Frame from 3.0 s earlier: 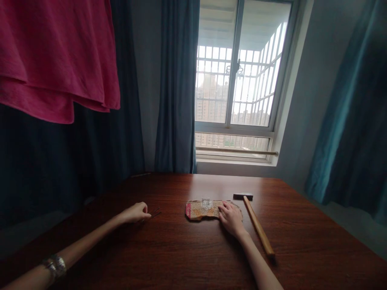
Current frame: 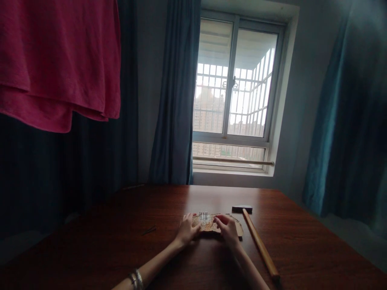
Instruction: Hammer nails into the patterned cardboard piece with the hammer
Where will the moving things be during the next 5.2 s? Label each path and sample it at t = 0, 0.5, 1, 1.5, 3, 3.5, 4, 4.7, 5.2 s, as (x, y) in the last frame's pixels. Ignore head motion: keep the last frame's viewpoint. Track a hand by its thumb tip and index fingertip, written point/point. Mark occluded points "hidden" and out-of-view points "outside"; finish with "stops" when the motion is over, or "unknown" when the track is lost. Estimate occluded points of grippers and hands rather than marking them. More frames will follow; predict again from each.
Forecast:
wooden-handled hammer: (257, 238) (257, 238) (257, 238) (257, 238) (256, 233) (253, 227) (237, 222) (230, 225) (230, 225)
left hand: (199, 224)/(198, 215) (201, 226)/(199, 219) (200, 226)/(199, 217) (203, 218)/(200, 207) (210, 214)/(210, 215) stops
right hand: (216, 217)/(213, 219) (212, 211)/(209, 213) (212, 212)/(209, 213) (212, 216)/(209, 217) (245, 217)/(249, 215) (245, 215)/(244, 217) (227, 212)/(229, 214) (222, 215)/(222, 221) (222, 216)/(222, 222)

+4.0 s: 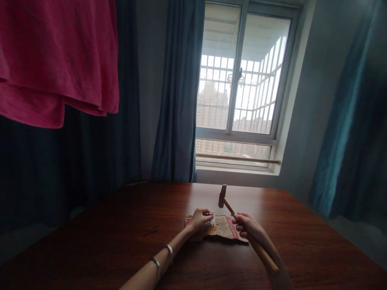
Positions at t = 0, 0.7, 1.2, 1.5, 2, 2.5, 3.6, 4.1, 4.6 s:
wooden-handled hammer: (244, 229) (237, 234) (238, 234) (238, 234) (239, 234) (238, 234) (257, 235) (258, 239) (262, 240)
left hand: (214, 217)/(213, 217) (213, 216)/(213, 217) (213, 216)/(213, 218) (213, 217)/(213, 218) (214, 217)/(212, 219) (213, 217)/(212, 219) (202, 200)/(203, 203) (197, 214)/(200, 216) (197, 215)/(201, 217)
right hand: (233, 216)/(235, 219) (228, 222)/(227, 226) (228, 222)/(228, 228) (228, 222)/(227, 227) (229, 221)/(227, 224) (229, 222)/(227, 225) (250, 225)/(247, 222) (251, 230)/(250, 226) (256, 233)/(254, 226)

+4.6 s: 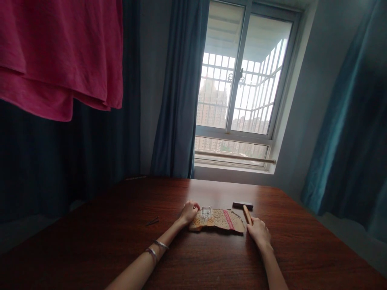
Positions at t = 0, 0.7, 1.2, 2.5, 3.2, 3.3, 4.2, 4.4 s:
thin metal nail: (154, 221) (154, 221) hidden (156, 215) (191, 202) (195, 201) (210, 209) (213, 211)
left hand: (197, 208)/(200, 210) (191, 199)/(196, 199) (160, 214)/(160, 215) (151, 218)/(154, 220) (191, 203)/(191, 205) (195, 202)/(195, 204) (209, 208)/(210, 211) (213, 213)/(214, 215)
right hand: (250, 224)/(248, 219) (225, 224)/(225, 216) unknown

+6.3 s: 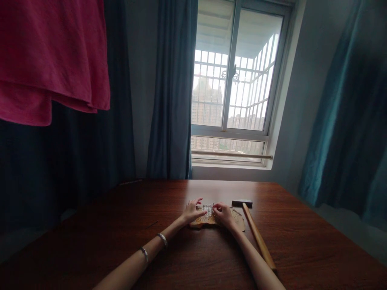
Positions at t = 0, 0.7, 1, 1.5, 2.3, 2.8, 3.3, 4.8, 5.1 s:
wooden-handled hammer: (256, 232) (256, 232) (256, 232) (256, 232) (253, 226) (243, 220) (239, 223) stops
left hand: (207, 212)/(203, 199) (214, 208)/(214, 206) stops
right hand: (215, 208)/(212, 209) (215, 209)/(212, 210) (215, 209)/(212, 210) (238, 212)/(239, 207) (247, 217)/(247, 219) (235, 210)/(235, 213) (231, 213)/(230, 218) stops

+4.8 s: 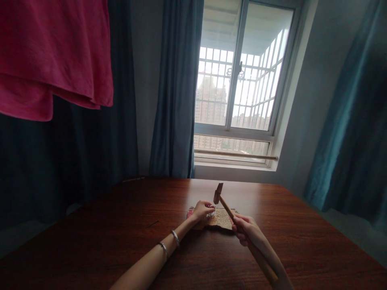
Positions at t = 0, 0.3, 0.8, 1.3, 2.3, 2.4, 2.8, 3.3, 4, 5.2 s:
wooden-handled hammer: (242, 229) (243, 229) (250, 228) (257, 232) (261, 237) stops
thin metal nail: (153, 223) (153, 223) (153, 223) (153, 223) (153, 223) (153, 223) hidden hidden (162, 222) (214, 225)
left hand: (215, 210)/(215, 209) (215, 210)/(215, 209) (215, 210)/(215, 209) (200, 196)/(202, 200) (198, 203)/(198, 209) (198, 202)/(197, 207) (187, 202)/(187, 201) (150, 226)/(153, 226) (159, 226)/(162, 228) (218, 228)/(218, 231)
right hand: (233, 217)/(232, 221) (233, 218)/(233, 223) (243, 223)/(238, 216) (253, 227)/(249, 220) (253, 226)/(255, 220) (246, 223)/(248, 212) (222, 232)/(223, 215) (222, 233)/(222, 218) (223, 232)/(222, 218) (216, 228)/(213, 224)

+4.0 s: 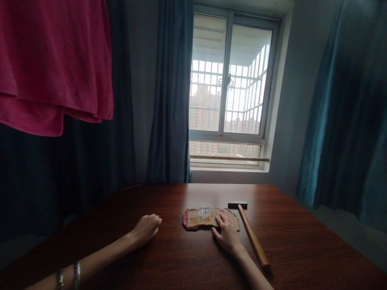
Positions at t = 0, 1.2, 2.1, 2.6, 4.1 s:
thin metal nail: (160, 223) (208, 223) (213, 210) stops
left hand: (157, 226)/(160, 228) (210, 224)/(210, 227) (195, 207)/(195, 204) (195, 210)/(196, 206) (211, 210)/(211, 209)
right hand: (216, 228)/(216, 216) (209, 224)/(207, 221) (213, 206)/(211, 206) (213, 207)/(210, 206) (211, 210)/(210, 211)

